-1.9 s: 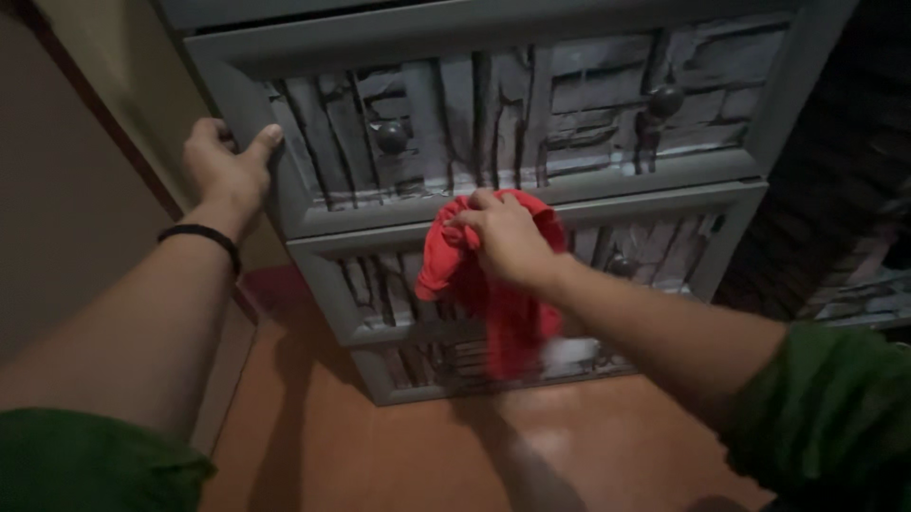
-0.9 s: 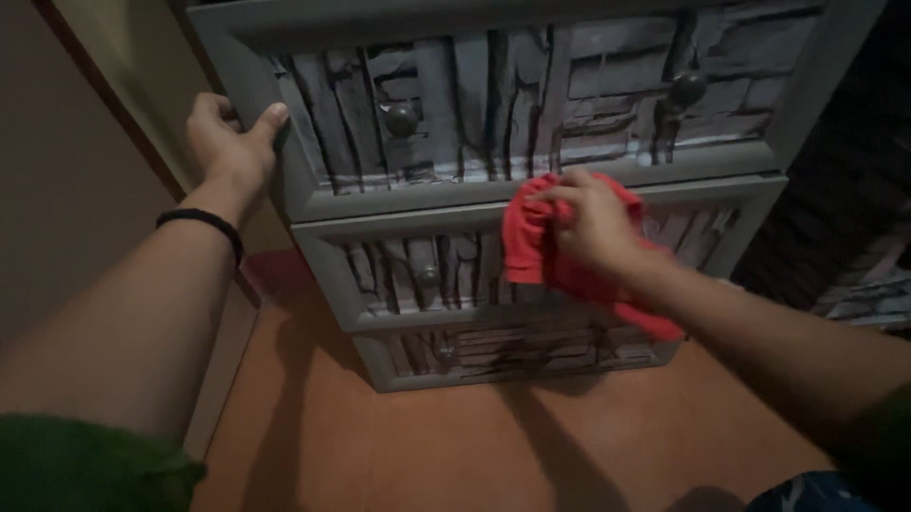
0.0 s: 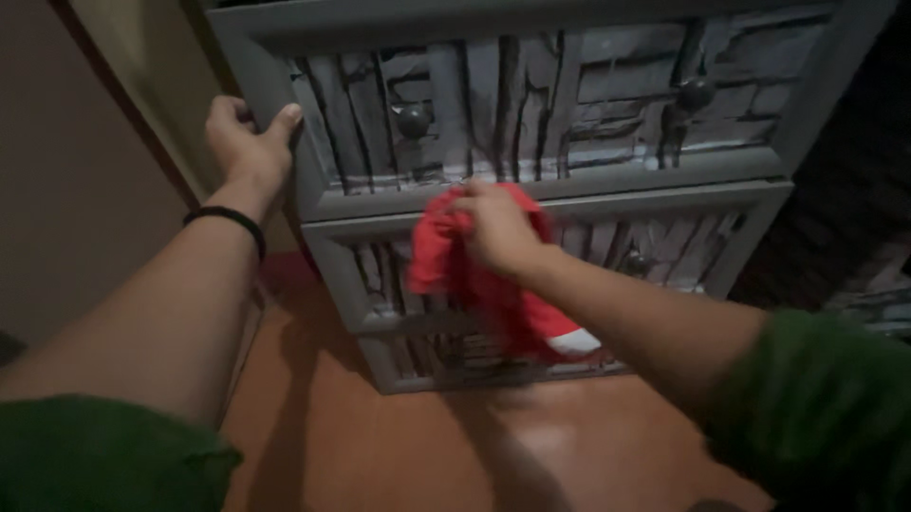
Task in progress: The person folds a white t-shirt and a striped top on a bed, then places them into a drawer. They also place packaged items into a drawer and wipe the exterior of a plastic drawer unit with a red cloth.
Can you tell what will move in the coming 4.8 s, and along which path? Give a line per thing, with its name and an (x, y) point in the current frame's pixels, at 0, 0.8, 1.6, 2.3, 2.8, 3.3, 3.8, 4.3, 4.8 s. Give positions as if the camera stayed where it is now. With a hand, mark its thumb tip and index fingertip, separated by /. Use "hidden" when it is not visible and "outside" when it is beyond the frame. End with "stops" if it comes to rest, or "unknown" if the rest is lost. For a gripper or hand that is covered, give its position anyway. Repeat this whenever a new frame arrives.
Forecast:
red cloth: (484, 267) (335, 262) (382, 303) (318, 258) (419, 250) (590, 223) (677, 214) (588, 234) (482, 258)
gray stone-patterned plastic drawer: (548, 260) (548, 260) (548, 260) (548, 260) (548, 260) (507, 264) (530, 297) (536, 292) (554, 298)
left hand: (291, 111)/(251, 108) (345, 239)/(294, 229) (371, 265)/(324, 283) (275, 211)/(222, 222) (390, 164)/(420, 169) (441, 287)/(424, 274) (446, 319)/(448, 317) (429, 231)/(403, 240) (408, 235)/(396, 242)
right hand: (472, 226)/(445, 210) (500, 200)/(507, 164) (532, 198)/(552, 189) (533, 195)/(552, 187) (453, 201)/(469, 180) (583, 206)/(592, 169) (674, 169)/(682, 130) (576, 210)/(582, 194) (458, 242)/(468, 209)

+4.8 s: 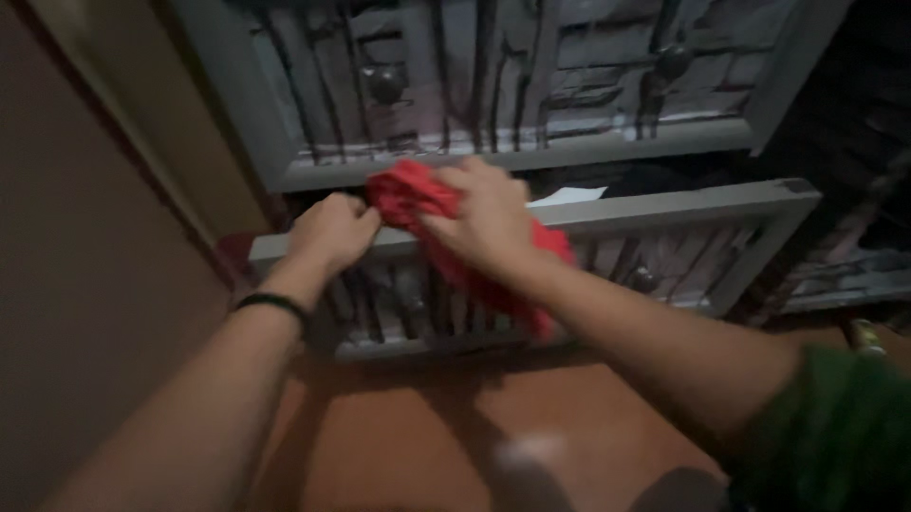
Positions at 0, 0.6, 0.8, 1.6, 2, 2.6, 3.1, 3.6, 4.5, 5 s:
red cloth: (455, 235) (751, 194) (764, 210) (587, 214) (338, 281) (317, 288) (499, 229) (576, 227) (671, 209) (702, 228)
gray stone-patterned plastic drawer: (534, 277) (516, 279) (517, 280) (502, 272) (556, 271) (539, 272) (517, 270) (521, 264) (510, 267) (504, 237)
left hand: (375, 211)/(362, 220) (490, 213)/(445, 217) (530, 248)/(495, 220) (331, 218)/(310, 207) (253, 224)/(277, 228) (236, 236)/(263, 227) (277, 216)/(261, 233) (450, 242)/(406, 222) (465, 241)/(438, 195) (456, 210)/(448, 104)
right hand: (429, 218)/(439, 181) (743, 166)/(761, 133) (754, 166)/(789, 138) (585, 204)/(598, 171) (288, 233)/(274, 192) (268, 229)/(241, 198) (507, 226)/(487, 182) (595, 226)/(583, 185) (663, 238)/(686, 185) (696, 225)/(767, 217)

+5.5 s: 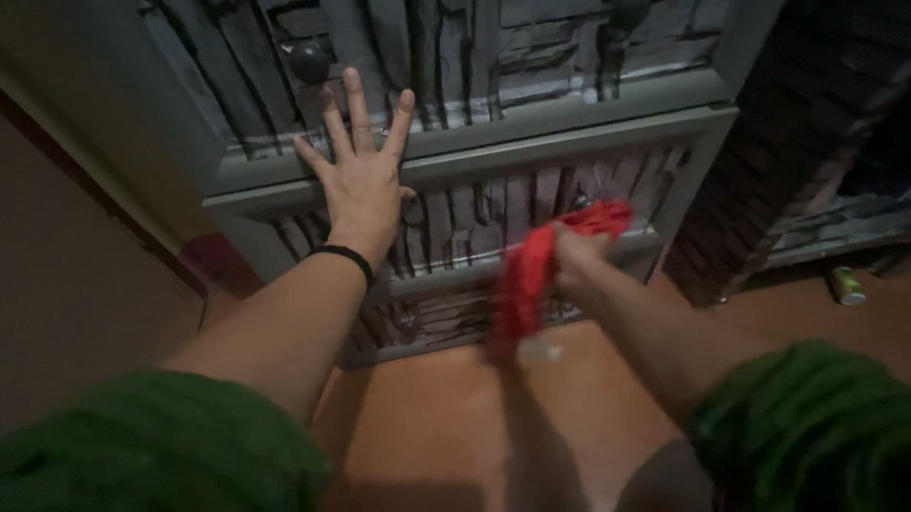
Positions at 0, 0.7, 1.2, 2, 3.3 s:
red cloth: (544, 267) (525, 261) (573, 260) (401, 269) (426, 283)
left hand: (408, 193)/(410, 95) (294, 191)/(185, 159) (290, 182)/(198, 163) (280, 185)/(209, 163) (272, 192)/(204, 173)
right hand: (553, 228)/(585, 229) (516, 225)/(515, 224) (464, 231)/(462, 229) (425, 216)/(423, 211) (427, 328)/(411, 291)

